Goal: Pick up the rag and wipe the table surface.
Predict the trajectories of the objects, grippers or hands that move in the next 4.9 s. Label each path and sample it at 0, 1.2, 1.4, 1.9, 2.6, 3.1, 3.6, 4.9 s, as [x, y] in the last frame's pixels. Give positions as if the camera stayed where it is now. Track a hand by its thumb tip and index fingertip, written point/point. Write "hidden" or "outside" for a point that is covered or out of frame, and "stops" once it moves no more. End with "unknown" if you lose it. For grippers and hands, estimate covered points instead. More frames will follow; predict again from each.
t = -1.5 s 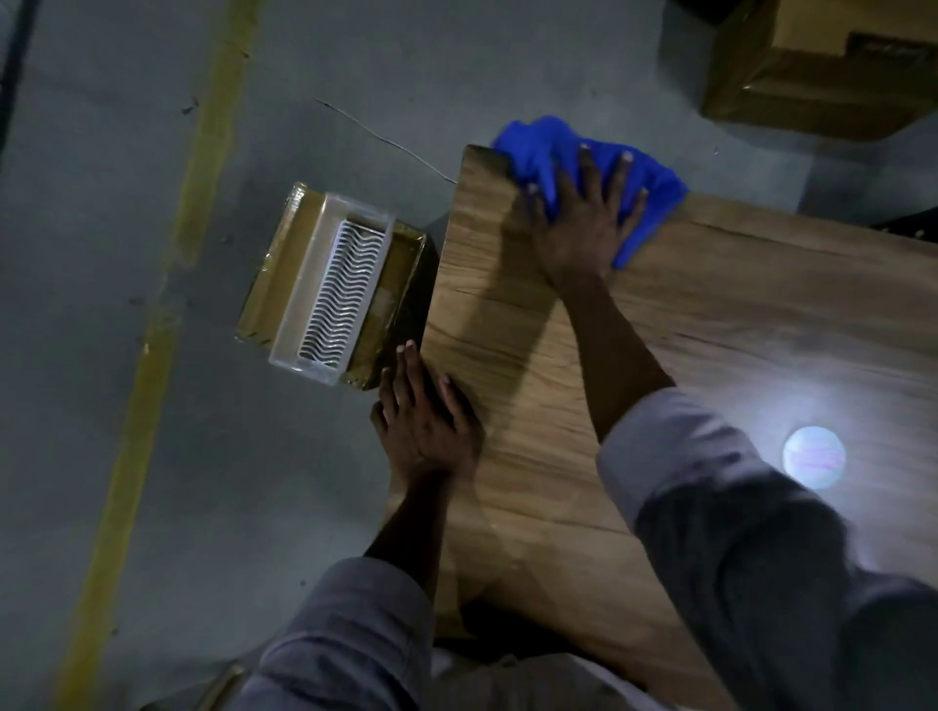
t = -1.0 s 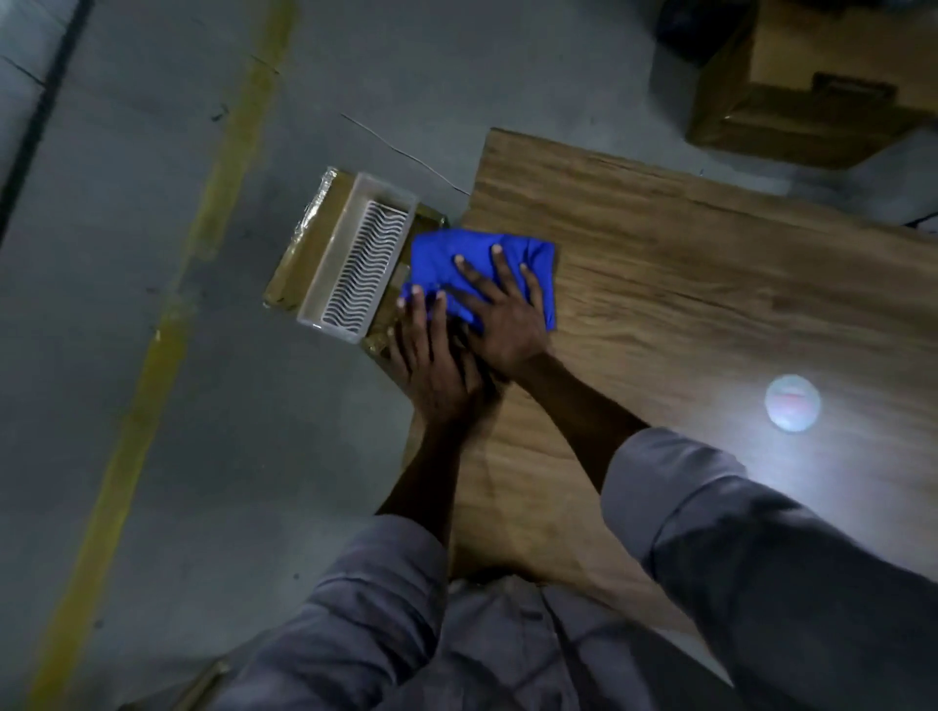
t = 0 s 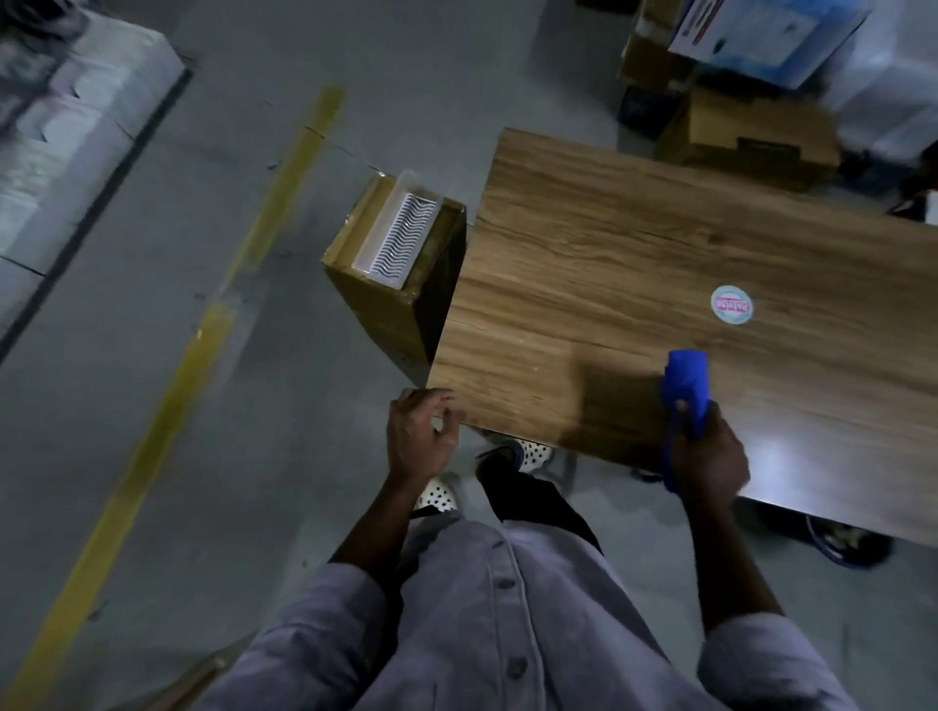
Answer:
blue cloth rag: [684, 399] [491, 392] [417, 446] [619, 407] [587, 357] [541, 277] [501, 208] [689, 182]
left hand: [449, 410]/[452, 399] [411, 388]/[415, 370] [408, 379]/[414, 352] [432, 399]/[421, 355] [426, 370]/[421, 338] [472, 320]/[473, 300] [475, 271]/[467, 260] [455, 264]/[455, 282]
right hand: [683, 411]/[697, 413] [471, 429]/[455, 391] [442, 453]/[422, 443] [566, 422]/[587, 394] [554, 400]/[558, 353] unknown

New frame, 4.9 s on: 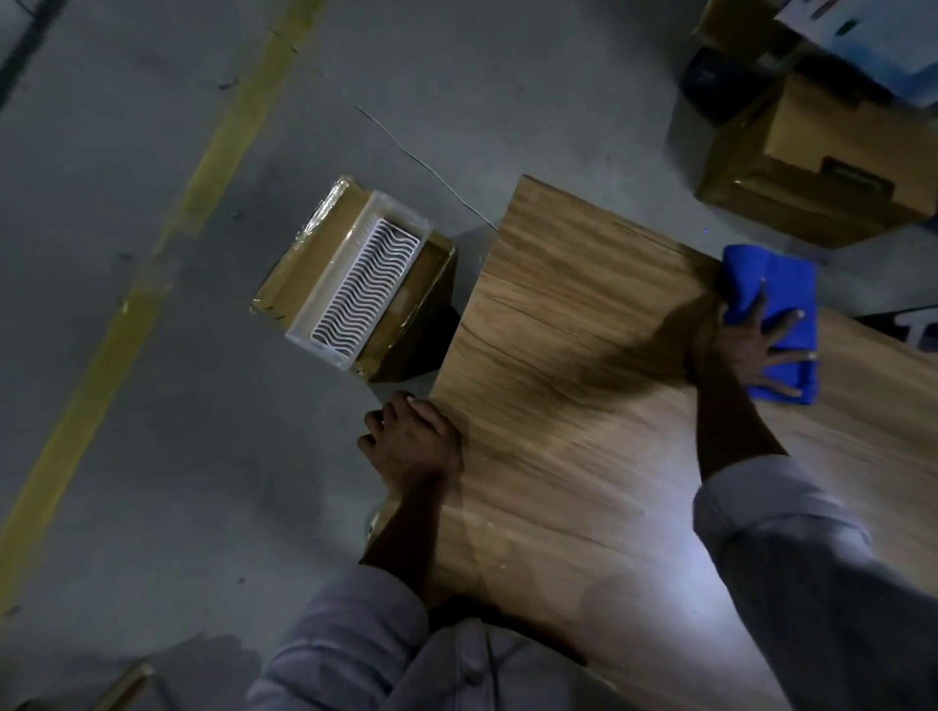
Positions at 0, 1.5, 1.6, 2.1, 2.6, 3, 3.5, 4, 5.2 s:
blue cloth rag: [771, 318] [415, 648] [435, 704] [468, 615] [513, 639] [593, 697] [481, 649] [467, 613] [465, 478]
left hand: [417, 401]/[417, 413] [318, 578]/[330, 572] [340, 582]/[349, 571] [434, 627]/[437, 572] [423, 608]/[423, 598] [366, 591]/[376, 577] [397, 629]/[404, 614] [384, 613]/[397, 590] [430, 528]/[425, 499]
right hand: [714, 298]/[752, 289] outside/[409, 699] outside/[455, 684] [442, 662]/[450, 603] [451, 709]/[459, 636] outside/[573, 681] [457, 684]/[454, 638] [466, 644]/[482, 596] [467, 511]/[481, 464]

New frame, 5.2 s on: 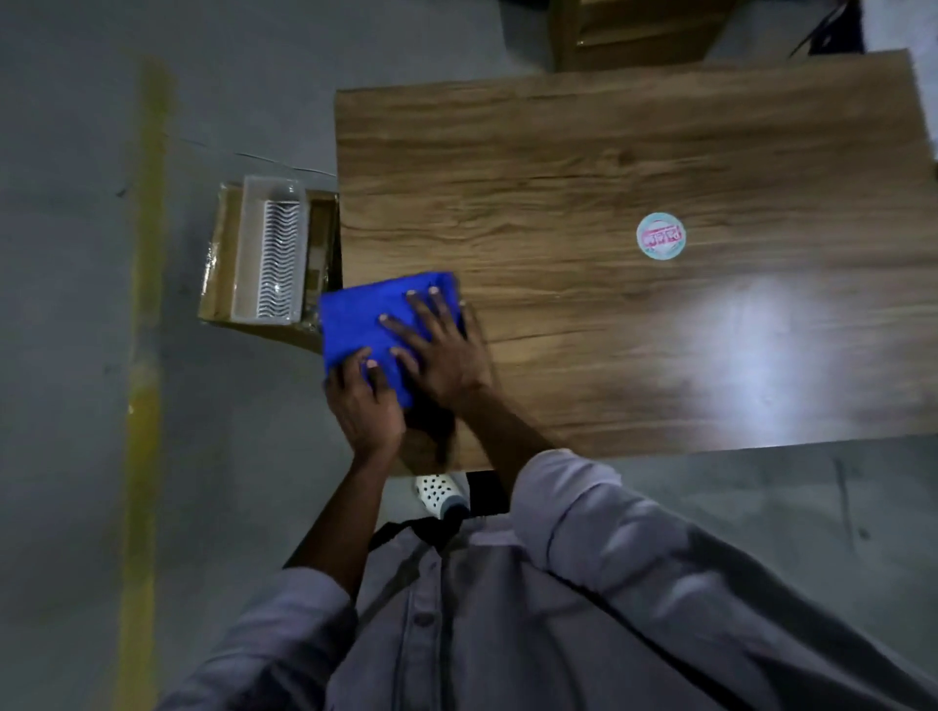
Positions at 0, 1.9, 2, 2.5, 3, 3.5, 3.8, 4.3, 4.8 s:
blue cloth rag: [388, 325] [745, 106] [628, 94] [794, 239] [702, 301] [601, 367] [826, 398] [827, 384] [829, 322]
left hand: [372, 367]/[369, 359] [474, 203]/[432, 169] [471, 205]/[430, 171] [553, 281]/[557, 244] [524, 320]/[520, 299] [530, 417]/[518, 367] [567, 453]/[558, 406] [637, 408]/[629, 370] [712, 352]/[716, 331]
right hand: [402, 349]/[396, 310] [657, 94]/[695, 89] [594, 141]/[625, 99] [774, 252]/[819, 248] [703, 337]/[726, 299] [609, 405]/[613, 365] [794, 408]/[828, 383] [842, 419]/[851, 386] [843, 365]/[838, 333]

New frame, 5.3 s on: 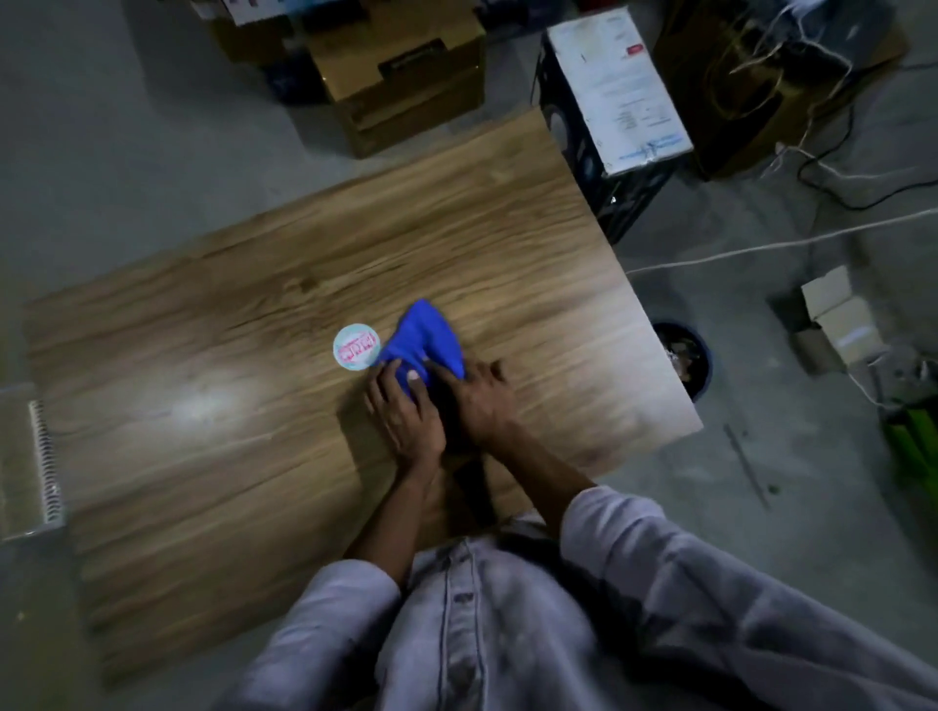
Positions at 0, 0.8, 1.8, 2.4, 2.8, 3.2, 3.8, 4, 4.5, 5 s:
blue cloth rag: [421, 346] [453, 164] [649, 330] [680, 470] [493, 492] [668, 400] [637, 375] [670, 386] [646, 350] [634, 336]
left hand: [409, 375]/[400, 368] [445, 309]/[410, 276] [483, 481]/[469, 435] [455, 577]/[453, 547] [454, 578]/[450, 543] [507, 505]/[498, 476] [600, 454]/[596, 405] [612, 413]/[604, 367] [583, 327]/[571, 300] [583, 328]/[570, 297]
right hand: [442, 398]/[431, 359] [473, 190]/[462, 156] [614, 361]/[640, 317] [656, 488]/[688, 455] [517, 518]/[523, 474] [663, 437]/[681, 404] [616, 405]/[640, 382] [668, 404]/[689, 375] [635, 338]/[666, 324] [629, 337]/[654, 313]

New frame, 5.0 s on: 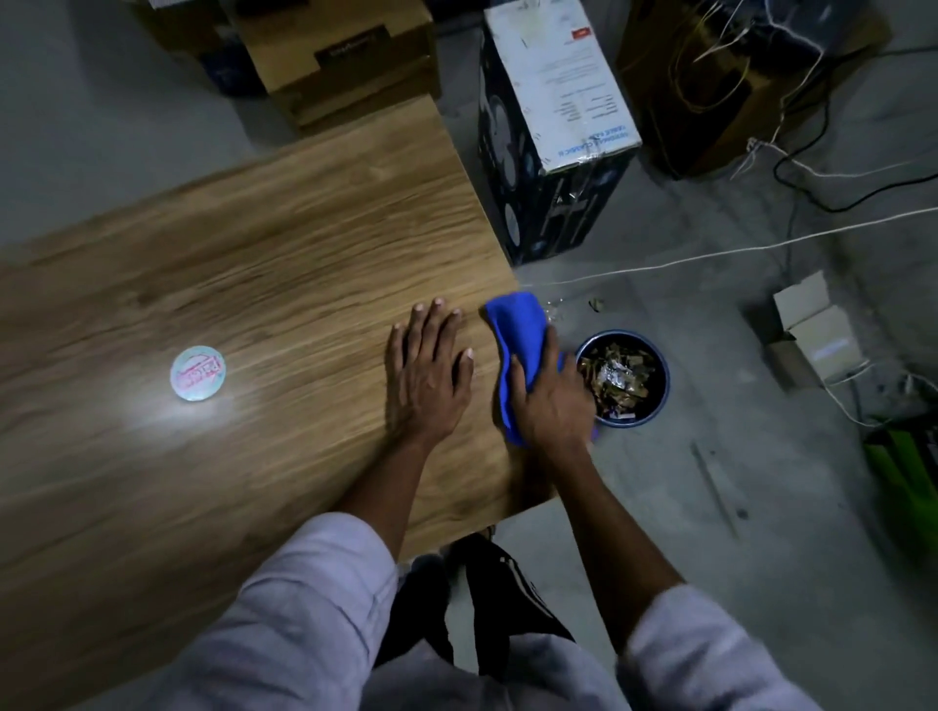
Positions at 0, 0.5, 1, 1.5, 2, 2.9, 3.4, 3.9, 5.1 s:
blue cloth rag: [528, 359] [499, 289] [499, 309] [417, 129] [459, 224] [359, 190] [293, 167] [247, 181] outside
left hand: [464, 350]/[451, 313] [455, 329]/[445, 295] [385, 234]/[371, 206] [377, 207]/[362, 176] [374, 203]/[359, 175] [243, 281]/[212, 255] [235, 280]/[209, 256] [10, 310]/outside outside
right hand: [519, 361]/[554, 331] [480, 298]/[512, 255] [488, 317]/[511, 274] [403, 133]/[426, 95] [446, 227]/[464, 189] [331, 220]/[328, 179] [246, 173]/[265, 146] [200, 181]/[237, 160] outside

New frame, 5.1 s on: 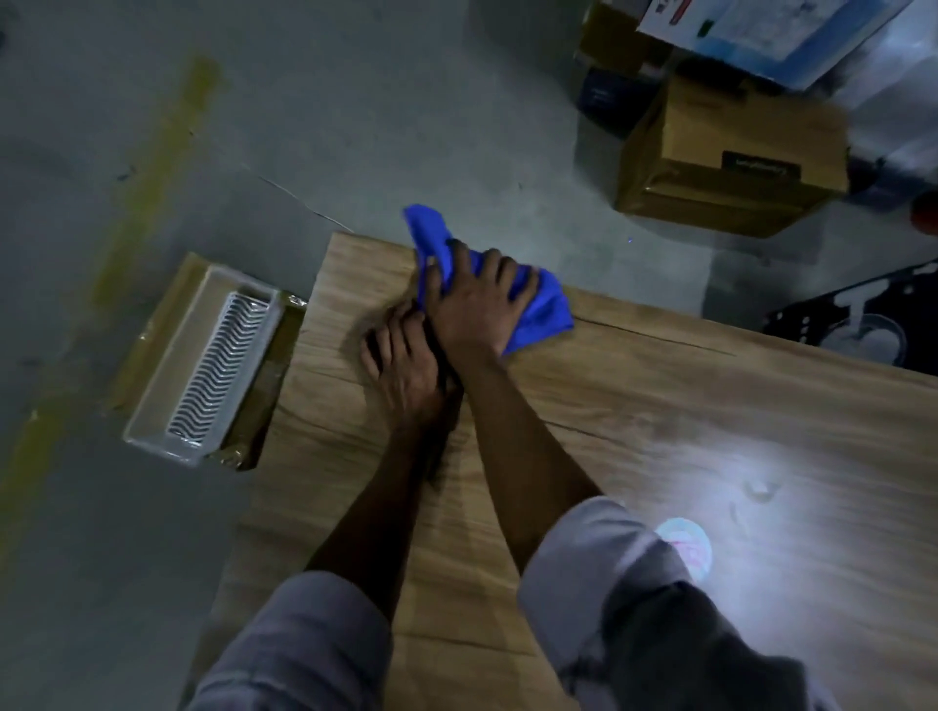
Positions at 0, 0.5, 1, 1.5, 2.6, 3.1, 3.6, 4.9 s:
blue cloth rag: [485, 289] [613, 319] [490, 286] [368, 266] [221, 698] [255, 532] [237, 603] outside
left hand: [445, 344]/[421, 316] [437, 351]/[425, 323] [409, 355]/[396, 353] [344, 390]/[337, 393] [160, 696]/[156, 679] [162, 699]/[169, 674] outside/[186, 691] outside
right hand: [440, 271]/[463, 259] [579, 284]/[602, 288] [456, 264]/[476, 254] [323, 270]/[321, 251] outside/[207, 705] [207, 601]/[215, 539] [186, 701]/[214, 610] outside

